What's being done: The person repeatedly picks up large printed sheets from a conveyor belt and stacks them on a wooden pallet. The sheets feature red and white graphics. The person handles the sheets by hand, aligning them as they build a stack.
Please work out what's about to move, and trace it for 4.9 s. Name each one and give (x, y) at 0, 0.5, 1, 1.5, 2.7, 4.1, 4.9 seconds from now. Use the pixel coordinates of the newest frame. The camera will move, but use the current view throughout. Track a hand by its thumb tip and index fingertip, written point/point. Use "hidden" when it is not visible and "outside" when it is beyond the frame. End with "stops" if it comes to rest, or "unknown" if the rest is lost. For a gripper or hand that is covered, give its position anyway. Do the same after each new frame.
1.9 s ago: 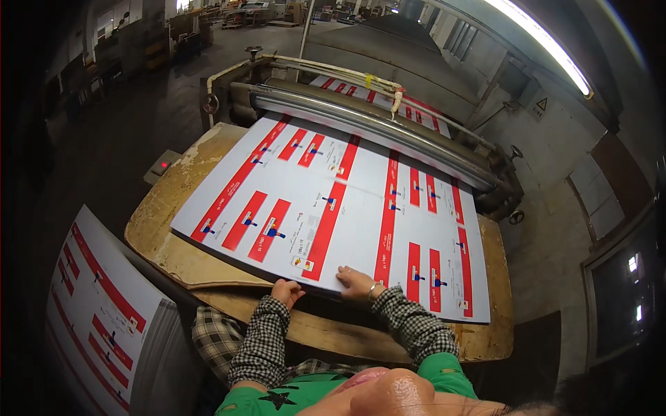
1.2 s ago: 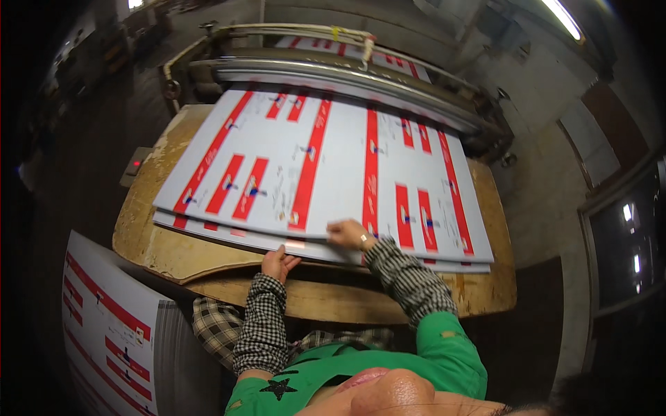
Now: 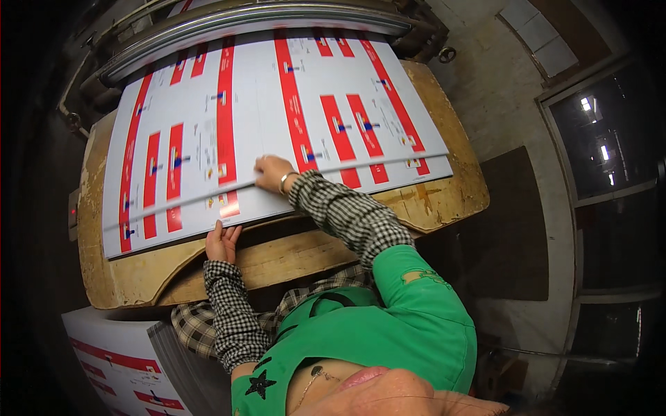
red and white printed sheet: (257, 94) (252, 50) hidden hidden hidden hidden hidden
red and white printed sheet: (265, 203) (258, 111) (250, 109) (244, 68) hidden hidden hidden
red and white printed sheet: hidden hidden hidden (252, 134) (238, 64) hidden hidden
red and white printed sheet: hidden hidden hidden hidden hidden (238, 116) (235, 77)
left hand: (217, 222)/(223, 220) (223, 225)/(223, 222) (220, 223)/(222, 220) (230, 230)/(229, 221) (232, 228)/(233, 221) stops
right hand: (260, 184)/(264, 176) (263, 207)/(259, 197) (264, 206)/(261, 197) (273, 226)/(255, 198) (274, 218)/(260, 194) (270, 193)/(261, 184) (277, 220)/(261, 191)

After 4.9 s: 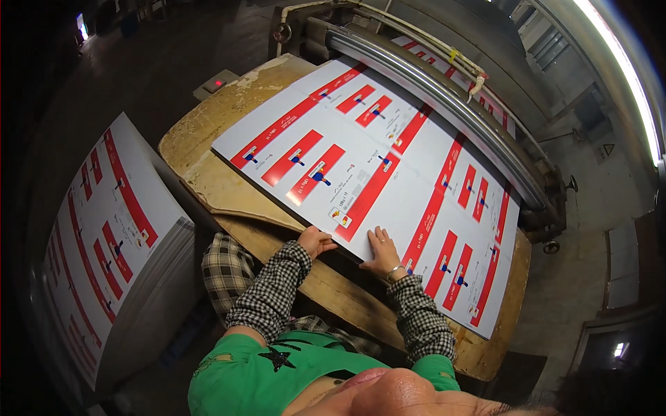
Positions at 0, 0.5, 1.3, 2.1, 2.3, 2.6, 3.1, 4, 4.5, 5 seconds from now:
red and white printed sheet: (401, 192) (413, 179) (441, 132) hidden hidden hidden hidden hidden hidden hidden
red and white printed sheet: hidden hidden (416, 178) (461, 168) (461, 168) hidden hidden hidden hidden hidden
red and white printed sheet: hidden hidden hidden (392, 213) (409, 196) (419, 187) (426, 163) hidden hidden hidden
red and white printed sheet: hidden hidden hidden hidden hidden hidden (362, 240) (415, 180) hidden hidden
red and white printed sheet: hidden hidden hidden hidden hidden hidden hidden hidden (419, 181) (426, 159)
left hand: (330, 232)/(334, 228) (325, 229)/(328, 228) (328, 234)/(331, 232) (325, 226)/(328, 223) (323, 231)/(324, 231) (315, 230)/(324, 226) (323, 228)/(329, 227) (331, 237)/(333, 233) (318, 232)/(323, 229) (326, 230)/(330, 225)
right hand: (361, 262)/(370, 234) (373, 254)/(370, 245) (377, 248)/(375, 235) (348, 249)/(359, 221) (353, 257)/(361, 232) (369, 240)/(371, 236) (371, 223)/(381, 219) (365, 248)/(368, 247) (366, 256)/(367, 251) (357, 244)/(366, 230)

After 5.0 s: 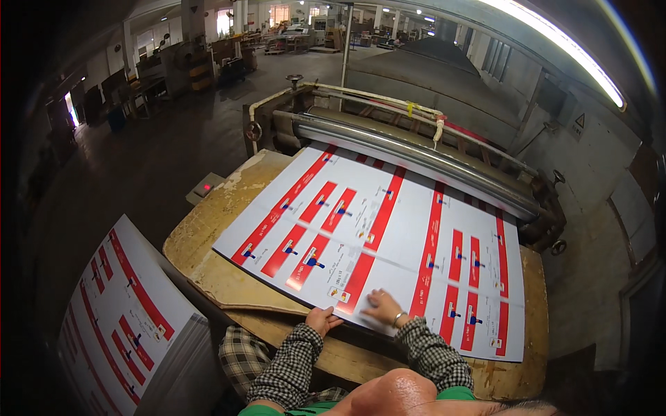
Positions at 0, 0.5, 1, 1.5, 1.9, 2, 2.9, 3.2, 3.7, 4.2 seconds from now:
red and white printed sheet: (390, 283) (400, 240) (408, 225) (414, 193) hidden hidden hidden hidden hidden hidden
red and white printed sheet: hidden hidden (371, 311) (400, 243) (401, 241) (401, 236) hidden hidden hidden hidden
red and white printed sheet: hidden hidden hidden hidden hidden hidden (402, 244) (407, 229) (418, 194) hidden
red and white printed sheet: hidden hidden hidden hidden hidden hidden hidden (375, 317) (401, 245) (400, 245)
right hand: (365, 314)/(371, 299) (380, 312)/(376, 304) (375, 294)/(383, 284) (379, 313)/(379, 307) (371, 320)/(372, 313) (372, 314)/(373, 308) (371, 320)/(370, 311) (372, 300)/(375, 294) (373, 316)/(372, 308) (373, 325)/(371, 318)

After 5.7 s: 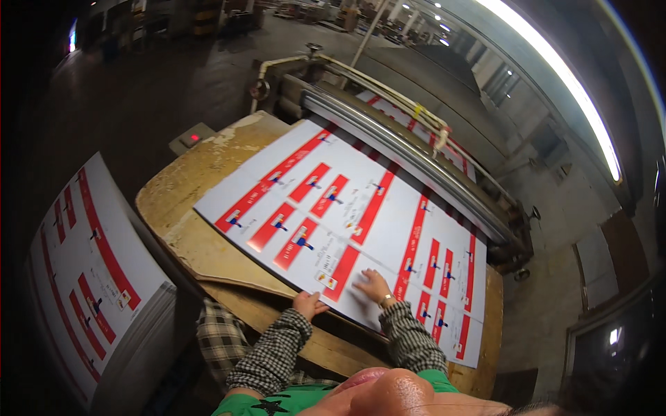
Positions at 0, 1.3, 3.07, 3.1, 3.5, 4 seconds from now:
red and white printed sheet: (364, 276) (391, 218) hidden hidden hidden hidden
left hand: (318, 292)/(322, 289) (320, 290)/(325, 288) (306, 291)/(306, 290) (306, 292)/(306, 291) (310, 297)/(312, 292) (316, 308)/(318, 307)
right hand: (353, 286)/(364, 271) (367, 281)/(369, 271) (346, 307)/(346, 296) (347, 304)/(347, 296) (349, 310)/(349, 304) (334, 279)/(338, 273)

